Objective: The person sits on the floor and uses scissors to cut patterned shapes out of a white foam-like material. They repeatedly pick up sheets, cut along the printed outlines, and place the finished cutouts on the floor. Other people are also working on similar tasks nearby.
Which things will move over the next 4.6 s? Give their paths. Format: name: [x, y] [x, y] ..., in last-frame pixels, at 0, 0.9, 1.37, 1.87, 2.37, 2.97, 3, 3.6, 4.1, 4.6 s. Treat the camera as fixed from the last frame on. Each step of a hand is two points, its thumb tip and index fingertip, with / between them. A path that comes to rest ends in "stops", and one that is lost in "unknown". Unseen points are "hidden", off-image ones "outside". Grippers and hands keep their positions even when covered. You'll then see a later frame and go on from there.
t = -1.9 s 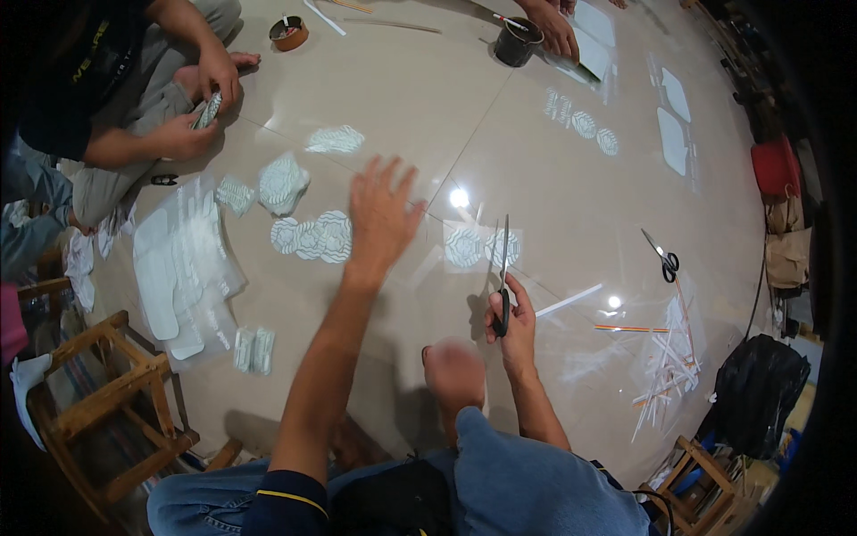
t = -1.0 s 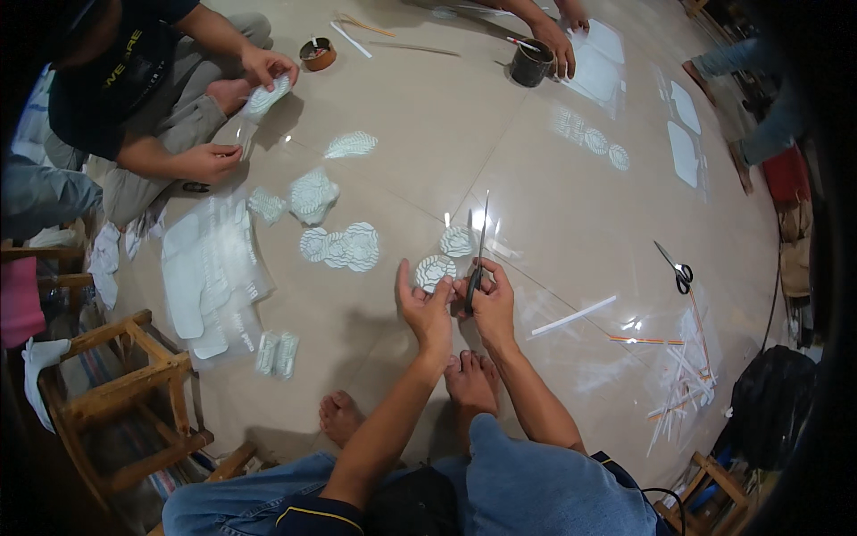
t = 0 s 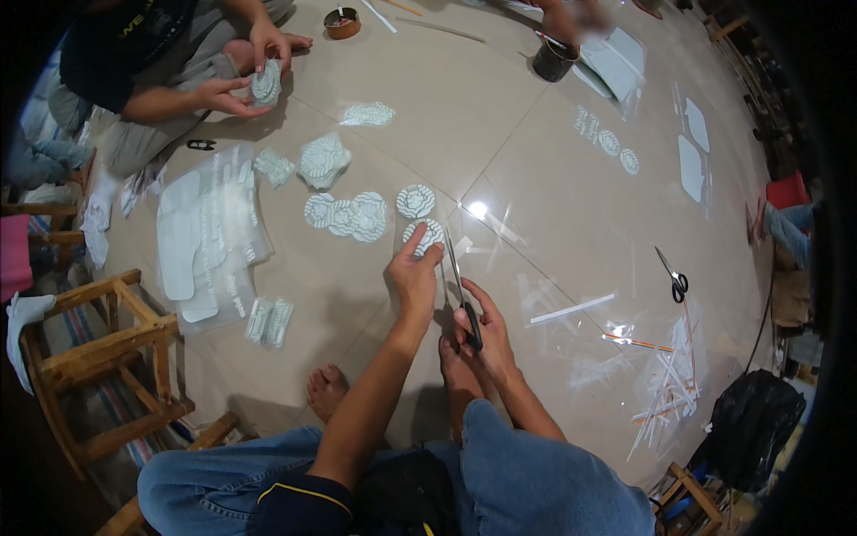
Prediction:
large black-handled scissors: [461, 292] [460, 293] [460, 285] [457, 265] [459, 245] [518, 220] [514, 220] [487, 221] [475, 281] [462, 286]
clear sheet with two round patterns: [419, 220] [418, 222] [421, 224] [425, 228] [432, 230] [447, 262] [446, 263] [451, 243] [409, 215] [416, 217]
left hand: [440, 245]/[424, 227] [439, 245]/[424, 227] [445, 250]/[428, 231] [450, 255]/[432, 234] [452, 260]/[438, 237] [424, 279]/[437, 270] [423, 279]/[436, 274] [456, 266]/[426, 204] [422, 235]/[415, 209] [441, 239]/[418, 197]
right hand: [457, 309]/[461, 284] [452, 309]/[459, 282] [451, 298]/[457, 273] [449, 277]/[456, 254] [453, 255]/[458, 237] [496, 242]/[510, 218] [495, 241]/[510, 216] [467, 243]/[479, 219] [468, 306]/[468, 285] [456, 308]/[461, 272]

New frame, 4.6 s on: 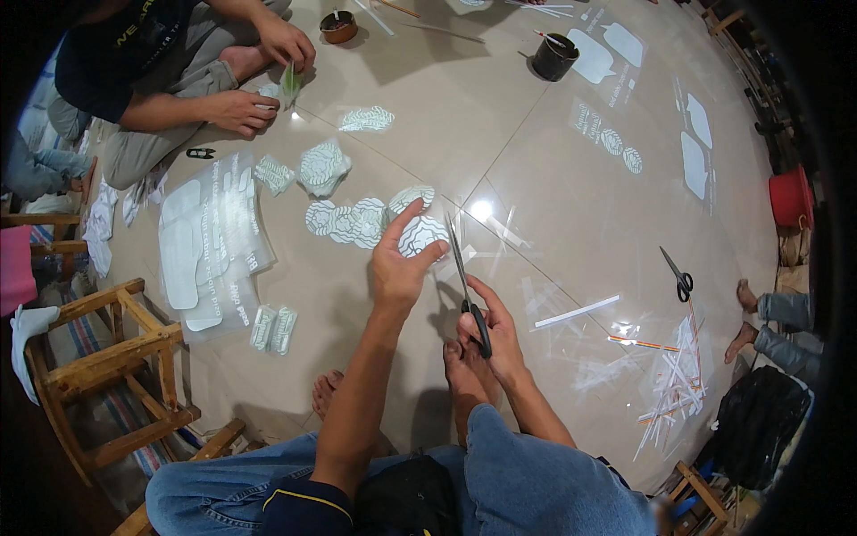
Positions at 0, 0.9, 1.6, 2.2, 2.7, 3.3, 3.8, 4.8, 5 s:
large black-handled scissors: [466, 292] [469, 280] [474, 256] [472, 241] [432, 199] [415, 306] [396, 289] [389, 266] [440, 260]
clear sheet with two round patterns: [418, 224] [428, 218] [442, 224] [419, 230] [388, 237] [361, 230] [365, 234] [365, 230] [352, 228]
left hand: [443, 245]/[420, 203] [456, 255]/[433, 206] [463, 262]/[443, 213] [419, 246]/[411, 218] [378, 251]/[368, 234] [365, 247]/[348, 237] [366, 248]/[350, 238] [363, 249]/[344, 236] [363, 248]/[351, 233]
right hand: [460, 315]/[465, 278] [460, 303]/[468, 269] [466, 273]/[473, 246] [451, 258]/[464, 239] [420, 226]/[428, 198] [412, 318]/[410, 302] [391, 303]/[396, 279] [384, 286]/[392, 259] [433, 277]/[439, 254]

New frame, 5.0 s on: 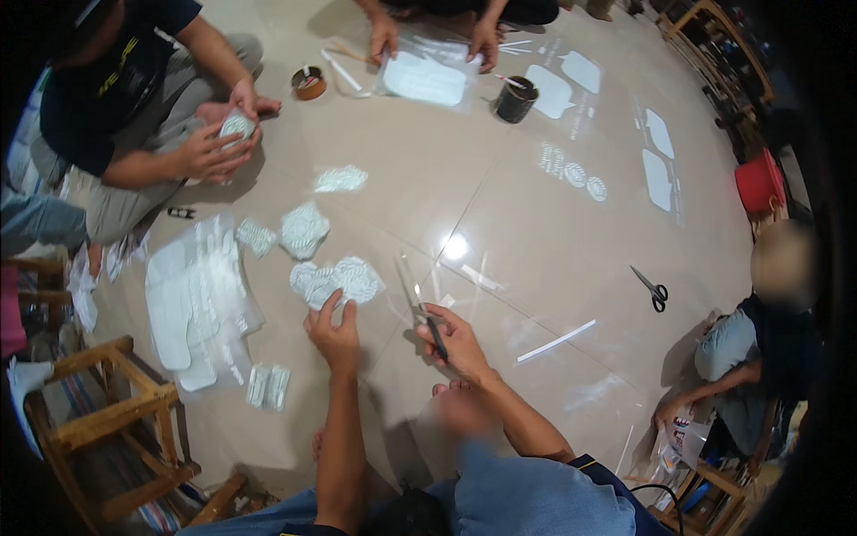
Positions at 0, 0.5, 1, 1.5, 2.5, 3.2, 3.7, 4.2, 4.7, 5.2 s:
large black-handled scissors: [423, 312] [522, 154] [437, 253] [501, 307] [435, 264] [456, 354] [439, 351] stops
clear strip with two round patterns: [587, 181] [586, 184] [512, 211] [489, 235] [450, 292] [446, 278] stops
clear piece with white lettering: [553, 162] [556, 164] [466, 221] [438, 258] [412, 298] [393, 295] stops
left hand: [349, 305]/[336, 291] [334, 311]/[310, 297] [360, 306]/[335, 289] [423, 269]/[409, 246] [400, 299]/[382, 270] [409, 305]/[393, 288] [414, 308]/[397, 291] stops
right hand: [418, 329]/[421, 306] [526, 180]/[535, 158] [453, 276]/[451, 246] [492, 335]/[504, 309] [456, 284]/[447, 260] [451, 374]/[448, 357] [436, 362]/[430, 355] stops

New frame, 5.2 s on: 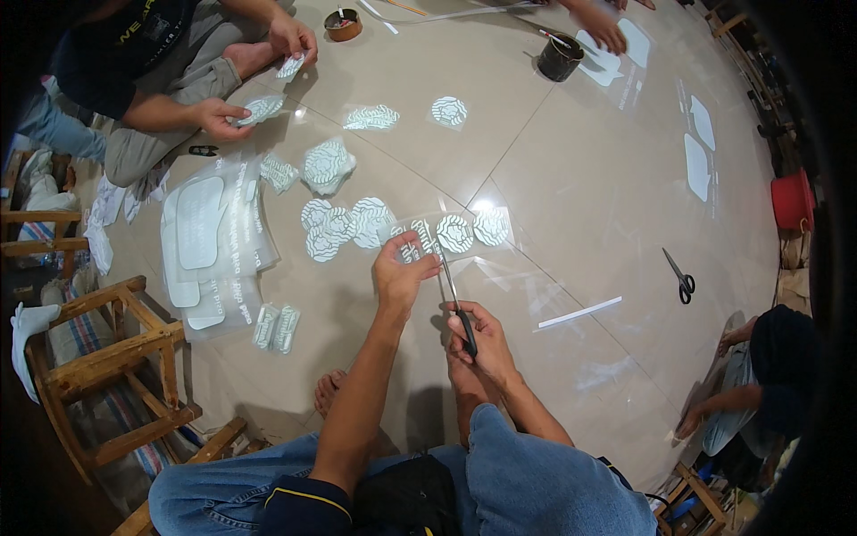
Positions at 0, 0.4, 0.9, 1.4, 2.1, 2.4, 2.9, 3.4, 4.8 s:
large black-handled scissors: [455, 300] [456, 294] [469, 262] [506, 221] [485, 286] [476, 290] [476, 289] [476, 289] [484, 278]
clear strip with two round patterns: [473, 230] [477, 233] [486, 237] stops
clear piece with white lettering: [414, 240] [417, 243] [422, 245] [451, 246] [424, 222] [422, 220] [422, 221] [422, 220] [439, 235]
left hand: [436, 257]/[418, 236] [441, 260]/[423, 238] [447, 266]/[431, 241] [439, 273]/[441, 238] [447, 238]/[431, 208] [448, 239]/[431, 210] [448, 241]/[431, 209] [449, 240]/[431, 208] [462, 261]/[451, 225]
right hand: [450, 318]/[446, 308] [452, 311]/[447, 302] [461, 274]/[460, 265] [484, 251]/[497, 224] [475, 315]/[475, 290] [467, 320]/[467, 293] [468, 321]/[468, 294] [469, 323]/[468, 294] [475, 307]/[475, 282]

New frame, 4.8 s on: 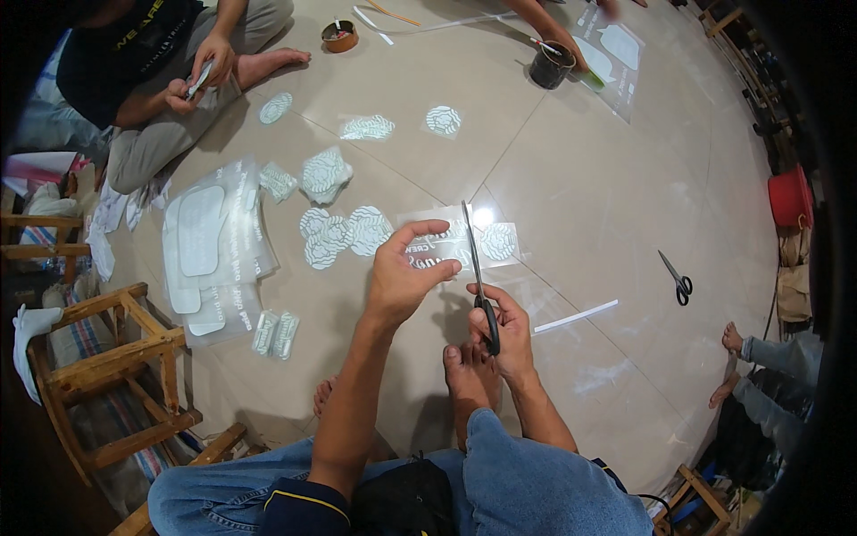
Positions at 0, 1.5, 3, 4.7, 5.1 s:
large black-handled scissors: [478, 283] [464, 298] [460, 273] [402, 302] [402, 300]
clear piece with white lettering: [433, 241] [401, 224] [419, 232] [369, 241] [369, 240]
left hand: [456, 267]/[445, 231] [426, 240]/[410, 212] [446, 250]/[430, 220] [370, 256]/[354, 232] [373, 256]/[357, 233]
right hand: [469, 311]/[469, 287] [457, 331]/[457, 306] [449, 303]/[452, 278] [397, 317]/[395, 310] [396, 315]/[395, 307]

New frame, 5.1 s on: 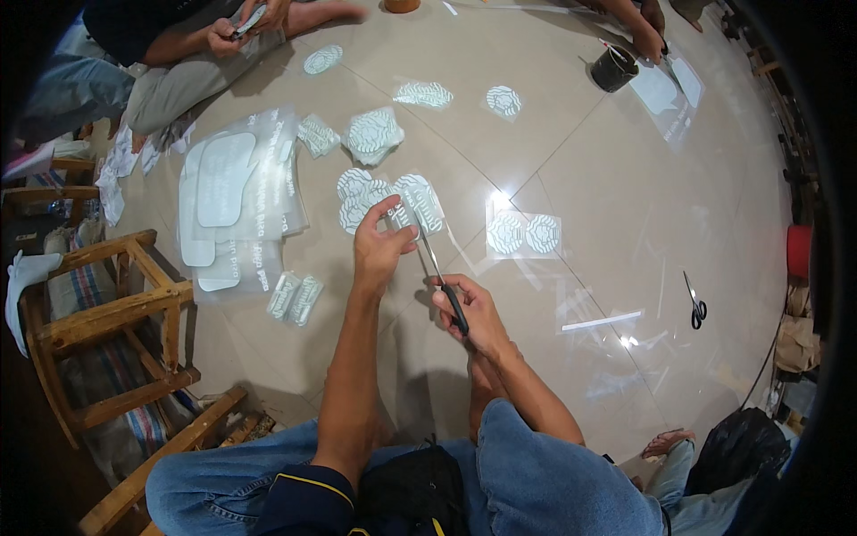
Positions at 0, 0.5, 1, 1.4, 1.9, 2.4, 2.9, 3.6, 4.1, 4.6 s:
large black-handled scissors: [441, 279] [442, 277] [442, 275] [440, 266] [435, 254] [504, 273] [512, 273] [559, 279] [592, 257] [574, 233]
clear strip with two round patterns: [524, 233] [524, 233] [524, 233] [524, 233] [524, 233] [524, 233] [524, 233] [524, 233] [529, 235] [548, 245]
clear piece with white lettering: [411, 210] [412, 211] [414, 212] [416, 219] [413, 217] [432, 232] [471, 195] [459, 129] stops
left hand: [414, 228]/[398, 201] [416, 227]/[399, 200] [419, 229]/[403, 201] [423, 232]/[407, 204] [417, 231]/[403, 205] [434, 244]/[428, 215] [483, 225]/[483, 196] [522, 240]/[524, 207] [519, 245]/[523, 220] [517, 266]/[497, 205]
right hand: [434, 294]/[430, 285] [435, 294]/[432, 283] [436, 294]/[434, 283] [433, 284]/[432, 275] [427, 270]/[427, 263] [494, 287]/[492, 276] [506, 289]/[502, 278] [549, 288]/[546, 280] [567, 263]/[582, 253] [546, 248]/[558, 228]

